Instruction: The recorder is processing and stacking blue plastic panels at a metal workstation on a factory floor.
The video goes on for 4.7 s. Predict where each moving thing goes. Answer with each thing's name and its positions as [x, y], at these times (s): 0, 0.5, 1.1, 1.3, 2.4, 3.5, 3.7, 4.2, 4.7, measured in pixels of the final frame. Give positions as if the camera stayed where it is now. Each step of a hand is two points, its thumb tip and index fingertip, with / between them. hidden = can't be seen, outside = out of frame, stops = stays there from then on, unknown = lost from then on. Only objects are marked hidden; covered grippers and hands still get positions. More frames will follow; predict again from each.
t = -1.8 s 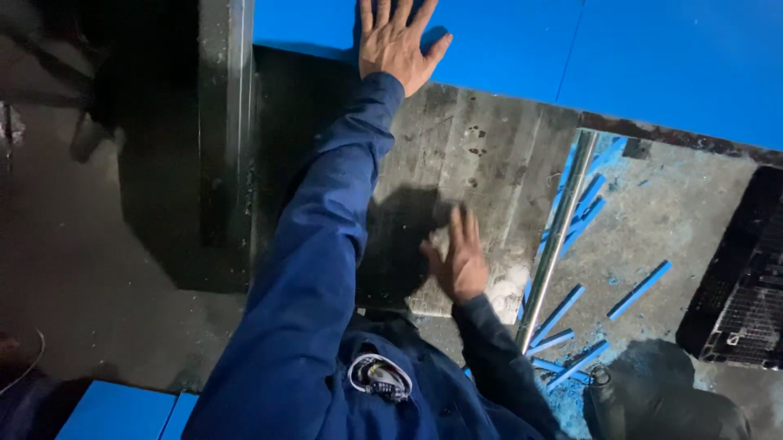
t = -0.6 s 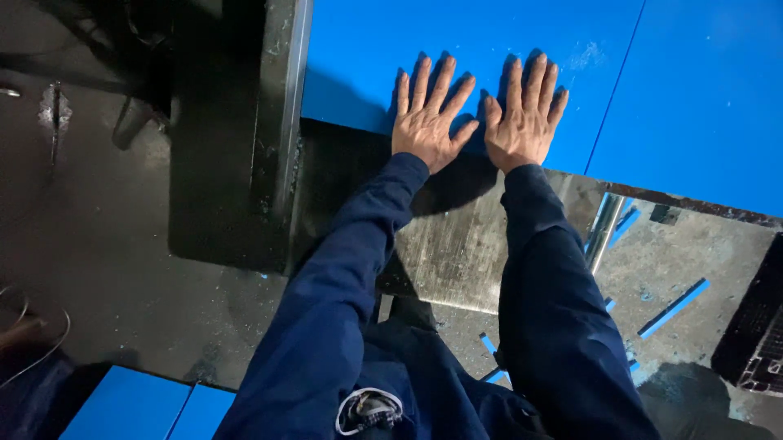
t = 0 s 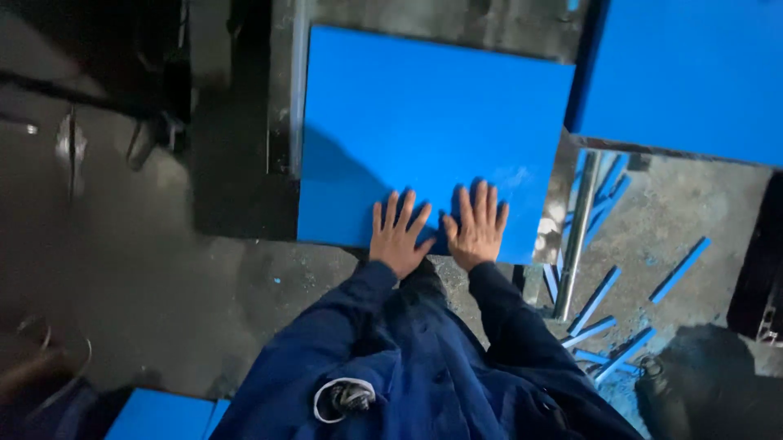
blue rectangular plastic panel: [431, 144] [415, 197] [431, 202] [450, 188] outside stops
left hand: [430, 238]/[425, 202] [303, 255]/[283, 243] [305, 240]/[288, 228] [317, 229]/[300, 222] [548, 103]/[546, 83] [279, 75]/[248, 68] [281, 66]/[249, 62] stops
right hand: [447, 215]/[464, 186] [497, 274]/[527, 269] [487, 290]/[494, 289] [496, 283]/[498, 285] [555, 165]/[579, 159] [458, 189]/[491, 154] stops

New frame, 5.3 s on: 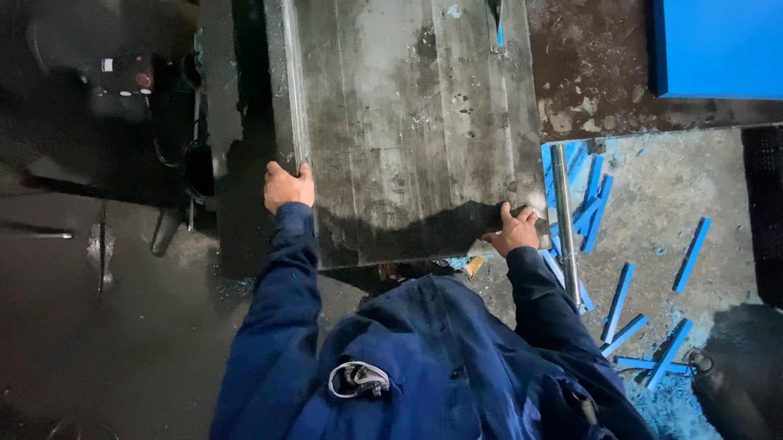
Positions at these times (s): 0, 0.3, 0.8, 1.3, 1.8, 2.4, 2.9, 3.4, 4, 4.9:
blue rectangular plastic panel: hidden hidden hidden hidden hidden [340, 27] [340, 27] [340, 27] [386, 11] [396, 12]
left hand: [305, 166]/[274, 168] [305, 168]/[274, 170] [306, 167]/[276, 171] [305, 168]/[276, 169] [307, 167]/[276, 169] [306, 170]/[275, 171] [307, 166]/[277, 167] [361, 140]/[337, 115] [374, 61]/[359, 39] [380, 79]/[364, 55]
right hand: [482, 240]/[505, 202] [484, 240]/[506, 203] [483, 240]/[505, 202] [484, 240]/[506, 201] [484, 239]/[507, 201] [484, 239]/[506, 202] [485, 238]/[506, 200] [443, 182]/[457, 154] [402, 28]/[411, 7] [414, 63]/[425, 40]

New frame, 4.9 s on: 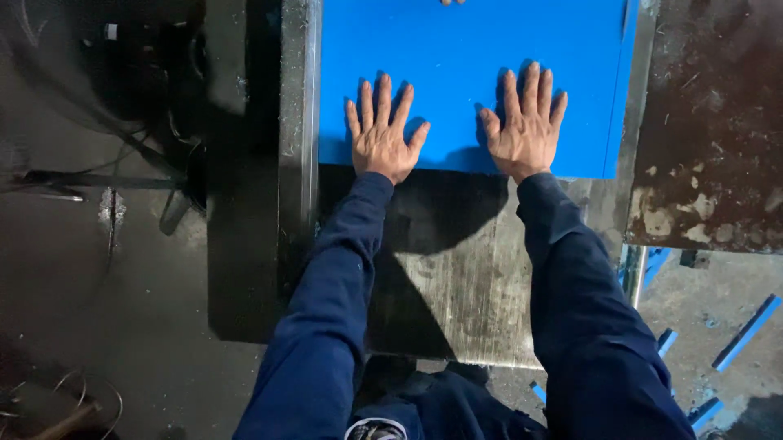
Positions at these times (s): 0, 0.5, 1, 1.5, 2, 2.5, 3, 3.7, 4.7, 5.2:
blue rectangular plastic panel: [467, 83] [487, 124] [480, 357] [505, 285] [430, 241] [450, 286] [721, 206] outside hidden hidden
narrow blue plastic offcut strip: [623, 86] [623, 86] [623, 86] [735, 176] outside stops
left hand: [426, 125]/[409, 84] [419, 167]/[404, 129] [396, 348]/[380, 316] [375, 324]/[334, 295] [309, 281]/[260, 273] [297, 293]/[286, 327] [475, 212]/[455, 212] [701, 200]/[680, 197] [501, 319]/[503, 307] outside
right hand: [483, 110]/[510, 71] [478, 158]/[508, 119] [484, 323]/[507, 303] [636, 182]/[642, 189] [585, 328]/[591, 332] [527, 302]/[534, 302] [756, 246]/[745, 273] [486, 391]/[481, 397] [320, 405]/[316, 405] [206, 393]/[207, 374]

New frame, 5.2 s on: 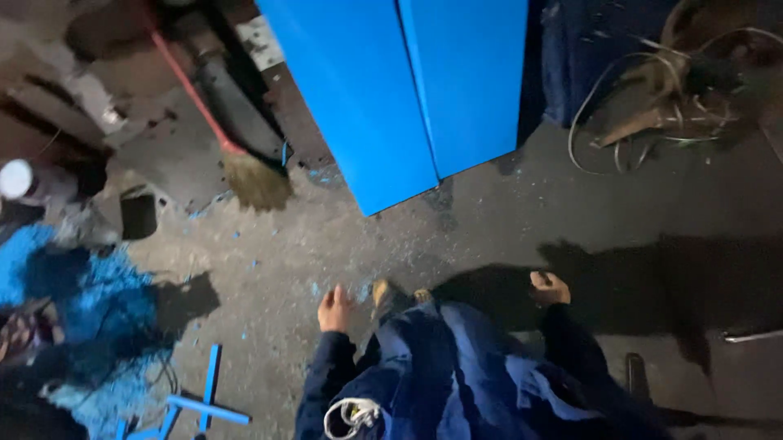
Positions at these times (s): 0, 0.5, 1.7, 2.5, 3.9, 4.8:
long blue plastic panel: [465, 79] [465, 79] outside outside [413, 201] [361, 256]
left hand: [337, 286]/[341, 288] [380, 2]/[383, 13] [413, 173]/[408, 189] [392, 8]/[407, 10] [311, 314]/[328, 292] [332, 337]/[333, 315]
right hand: [531, 274]/[537, 275] [561, 174]/[564, 185] outside outside [458, 180]/[455, 180] [396, 166]/[411, 159]

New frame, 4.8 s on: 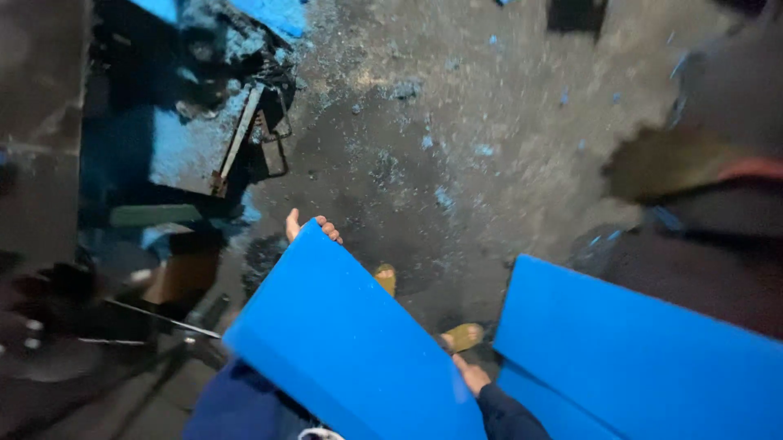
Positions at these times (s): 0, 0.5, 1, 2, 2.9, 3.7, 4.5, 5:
long blue plastic panel: [349, 348] [366, 301] [331, 146] outside outside outside outside outside
left hand: [293, 209]/[316, 225] [288, 202]/[299, 200] [225, 123]/[235, 112] [107, 13]/[102, 3] outside outside outside [255, 9]/[265, 49]
right hand: [455, 355]/[455, 366] [481, 308]/[488, 323] [474, 103]/[494, 111] outside outside outside outside outside

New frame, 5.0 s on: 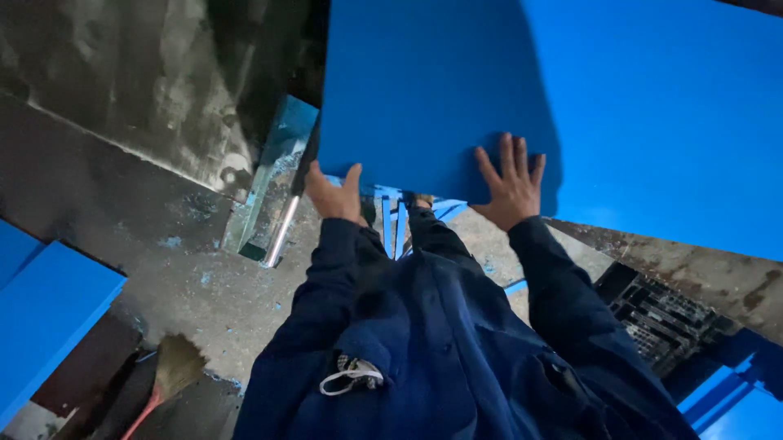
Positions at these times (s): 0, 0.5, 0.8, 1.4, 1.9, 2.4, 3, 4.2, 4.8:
long blue plastic panel: [551, 116] [546, 74] [486, 71] hidden hidden hidden hidden hidden hidden
left hand: [356, 166]/[315, 159] [366, 206]/[350, 194] [299, 264]/[296, 262] [151, 280]/[165, 280] [14, 77]/[2, 56] outside outside outside outside
right hand: [472, 207]/[479, 149] [459, 163]/[487, 109] [320, 179]/[321, 133] [240, 117]/[256, 77] [198, 121]/[231, 94] [176, 125]/[221, 114] [195, 129]/[238, 124] [284, 99]/[297, 112] [253, 68]/[283, 86]

